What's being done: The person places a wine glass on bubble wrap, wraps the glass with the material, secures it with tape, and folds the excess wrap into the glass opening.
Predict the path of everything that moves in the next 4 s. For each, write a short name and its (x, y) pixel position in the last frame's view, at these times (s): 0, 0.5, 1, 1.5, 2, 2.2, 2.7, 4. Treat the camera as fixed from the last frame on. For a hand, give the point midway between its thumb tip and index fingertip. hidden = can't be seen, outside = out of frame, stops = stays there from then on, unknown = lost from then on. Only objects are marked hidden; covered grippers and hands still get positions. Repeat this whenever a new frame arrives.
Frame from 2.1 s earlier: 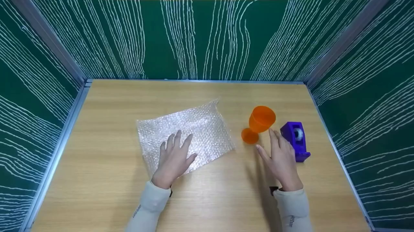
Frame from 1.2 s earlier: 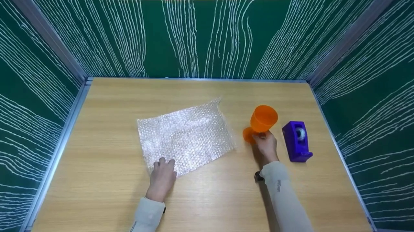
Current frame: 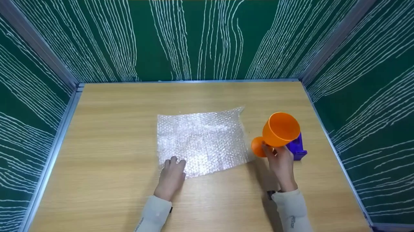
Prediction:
orange plastic wine glass: (278, 134) (273, 137) (248, 125) (198, 138) (187, 146) (186, 147) (185, 147) (191, 146)
clear bubble wrap sheet: (202, 142) (217, 146) (218, 147) (218, 146) (219, 146) (218, 145) (219, 146) (222, 146)
left hand: (192, 169) (205, 170) (192, 156) (184, 154) (186, 154) (187, 154) (189, 147) (196, 144)
right hand: (273, 143) (270, 149) (248, 146) (207, 160) (196, 166) (194, 168) (197, 150) (203, 149)

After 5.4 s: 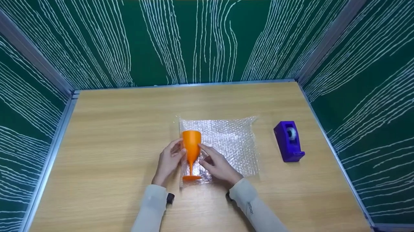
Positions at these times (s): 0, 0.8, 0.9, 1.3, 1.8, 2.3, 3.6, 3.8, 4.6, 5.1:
left hand: (193, 143) (195, 142) (196, 142) (198, 142) (200, 140) (200, 141) (200, 137) stops

